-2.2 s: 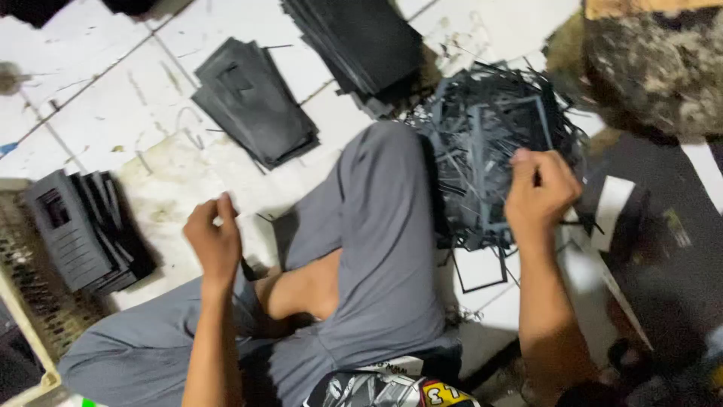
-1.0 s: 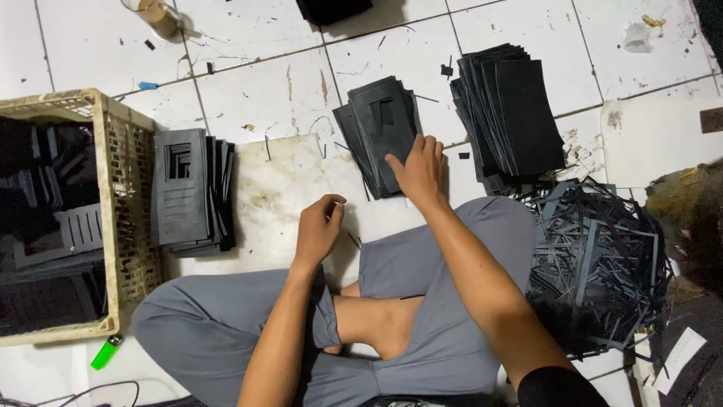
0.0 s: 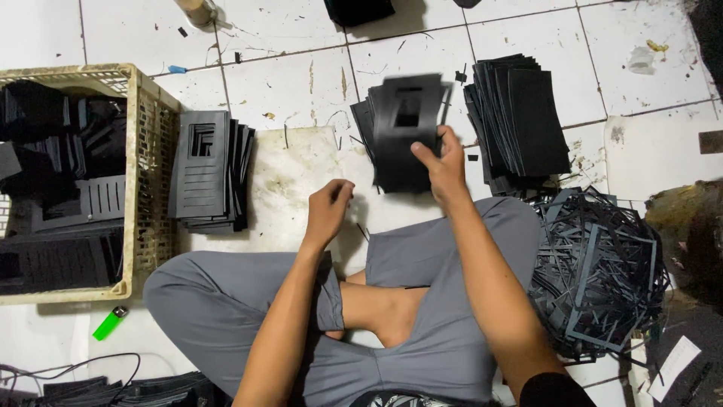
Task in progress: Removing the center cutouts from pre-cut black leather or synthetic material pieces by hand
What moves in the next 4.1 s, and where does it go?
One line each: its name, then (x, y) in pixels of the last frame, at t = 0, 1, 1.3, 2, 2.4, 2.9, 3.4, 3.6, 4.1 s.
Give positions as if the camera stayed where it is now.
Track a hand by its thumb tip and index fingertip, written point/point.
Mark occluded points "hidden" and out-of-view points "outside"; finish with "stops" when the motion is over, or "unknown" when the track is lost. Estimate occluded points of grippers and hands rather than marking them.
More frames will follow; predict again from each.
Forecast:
black leather panel with window and slots: (407, 133) (343, 199) (331, 196) (360, 178) (365, 176) (395, 156) (349, 195) (339, 230) (339, 243)
thin black leather edge trim: hidden (356, 156) (357, 165) (362, 222) (355, 210) (340, 185) (312, 186) (308, 200) (315, 189)
left hand: (347, 186)/(353, 186) (324, 184)/(320, 183) (310, 177)/(309, 176) (349, 192)/(351, 200) (343, 198)/(347, 213) (308, 188)/(321, 204) (293, 192)/(349, 195) (334, 199)/(344, 183) (330, 191)/(332, 199)
right hand: (409, 146)/(422, 136) (379, 179)/(382, 160) (372, 187)/(374, 166) (369, 175)/(369, 178) (382, 168)/(380, 170) (416, 150)/(413, 147) (369, 192)/(361, 183) (351, 241)/(348, 241) (347, 238)/(353, 237)

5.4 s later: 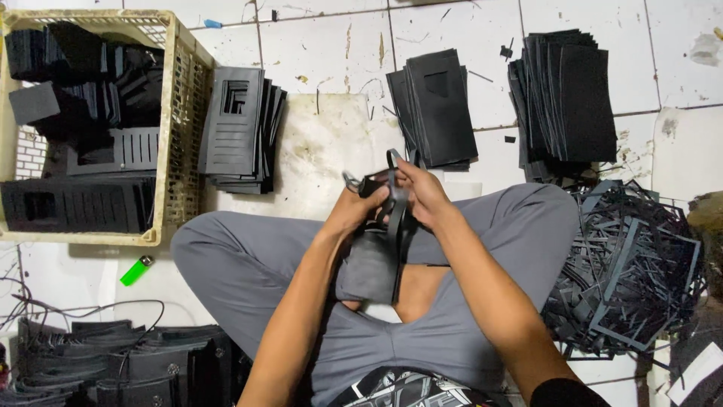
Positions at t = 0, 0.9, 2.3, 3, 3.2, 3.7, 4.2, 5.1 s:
black leather panel with window and slots: (372, 243) (376, 238) (386, 235) (429, 210) (425, 206) (400, 197) (394, 180) (363, 164)
thin black leather edge trim: (378, 175) (370, 164) (341, 157) (337, 147) (342, 143) (639, 205) hidden hidden
left hand: (390, 193)/(386, 191) (390, 189)/(387, 194) (317, 155)/(320, 160) (361, 167)/(362, 161) (363, 163)/(368, 162) (671, 235)/(686, 237) (543, 224)/(546, 217) (353, 167)/(358, 152)
right hand: (394, 156)/(392, 177) (410, 159)/(401, 162) (394, 207)/(387, 205) (438, 179)/(433, 174) (443, 177)/(441, 169) (431, 177)/(429, 169) (416, 194)/(424, 181) (377, 162)/(373, 140)

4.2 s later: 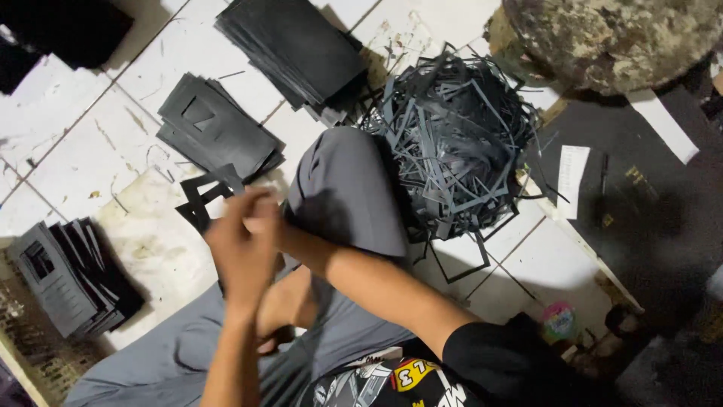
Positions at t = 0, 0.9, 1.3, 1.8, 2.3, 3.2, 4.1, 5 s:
black leather panel with window and slots: (220, 220) (134, 252) (132, 251) (121, 259) (134, 242) (155, 232) (185, 139) (181, 142)
left hand: (268, 201)/(269, 193) (122, 264)/(114, 249) (116, 258)/(113, 255) (106, 266)/(111, 259) (141, 251)/(131, 244) (144, 250)/(145, 234) (169, 221)/(172, 209) (176, 227)/(180, 216)
right hand: (253, 214)/(249, 198) (150, 238)/(127, 225) (147, 236)/(136, 231) (129, 248)/(108, 223) (137, 227)/(134, 228) (174, 230)/(161, 207) (215, 161)/(225, 133) (206, 169)/(207, 135)

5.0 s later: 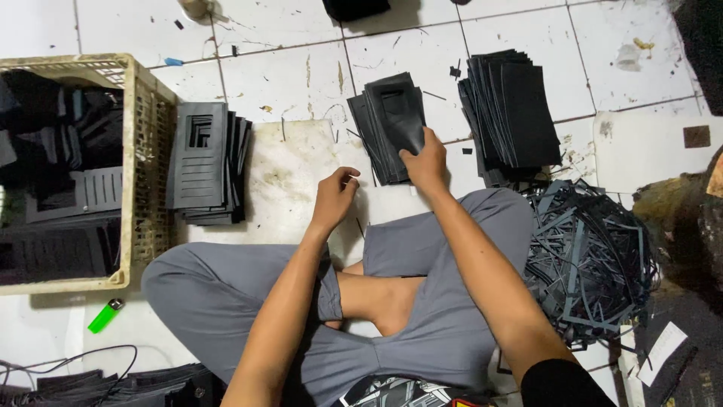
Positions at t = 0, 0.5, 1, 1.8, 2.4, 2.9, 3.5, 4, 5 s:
black leather panel with window and slots: (398, 122) (348, 193) (348, 189) (339, 185) (344, 199) (347, 203) (334, 186) (341, 195) (342, 192)
left hand: (353, 182)/(358, 175) (328, 185)/(332, 187) (347, 198)/(342, 195) (336, 187)/(332, 185) (348, 194)/(345, 194) (342, 195)/(339, 197) (334, 188)/(331, 189) (342, 194)/(339, 200) (341, 188)/(338, 196)
right hand: (399, 153)/(418, 130) (359, 223)/(356, 206) (349, 205)/(354, 204) (351, 194)/(350, 192) (354, 196)/(359, 203) (344, 200)/(350, 203) (350, 193)/(349, 191) (346, 200)/(348, 200) (352, 195)/(349, 191)

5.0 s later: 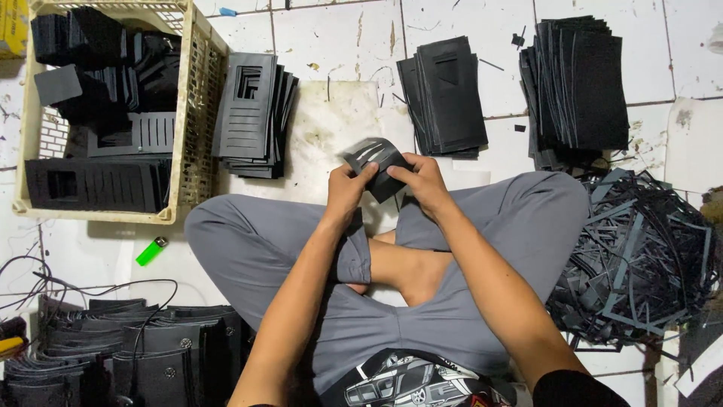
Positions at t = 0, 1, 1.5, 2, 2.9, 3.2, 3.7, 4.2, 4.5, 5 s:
black leather panel with window and slots: (378, 166) (372, 163) (371, 162) (363, 155) (356, 157) (354, 153) (385, 152) (364, 147) (371, 148) (372, 155)
left hand: (378, 163)/(373, 171) (366, 159)/(364, 161) (380, 169)/(374, 180) (367, 154)/(366, 168) (374, 159)/(370, 165) (355, 154)/(371, 168) (346, 155)/(372, 176) (349, 151)/(361, 149) (356, 155)/(367, 146) (366, 160)/(374, 150)
right hand: (388, 170)/(386, 166) (380, 172)/(382, 174) (385, 171)/(386, 176) (387, 166)/(387, 175) (392, 164)/(391, 166) (369, 183)/(374, 144) (409, 153)/(401, 149) (402, 162)/(408, 137) (388, 158)/(393, 136) (385, 158)/(387, 150)

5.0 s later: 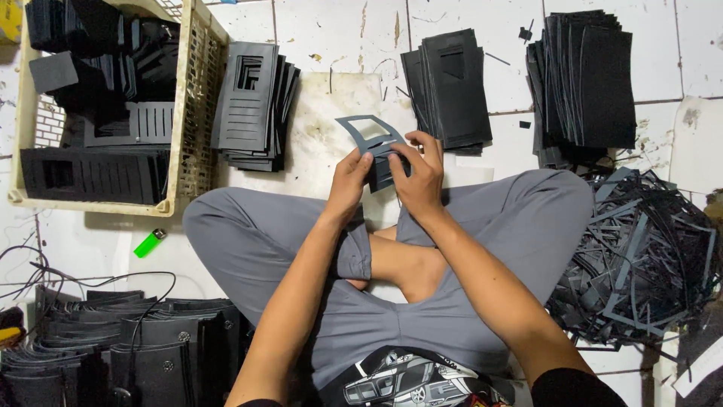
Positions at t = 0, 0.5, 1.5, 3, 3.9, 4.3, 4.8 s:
left hand: (368, 155)/(377, 145) (351, 146)/(362, 146) (360, 150)/(365, 144) (382, 165)/(378, 164) (380, 156)/(379, 156) (371, 155)/(372, 165) (374, 151)/(366, 164)
right hand: (388, 154)/(390, 145) (374, 195)/(370, 189) (370, 171)/(369, 171) (408, 155)/(404, 166) (391, 158)/(391, 152) (376, 170)/(377, 171) (372, 178)/(374, 180)

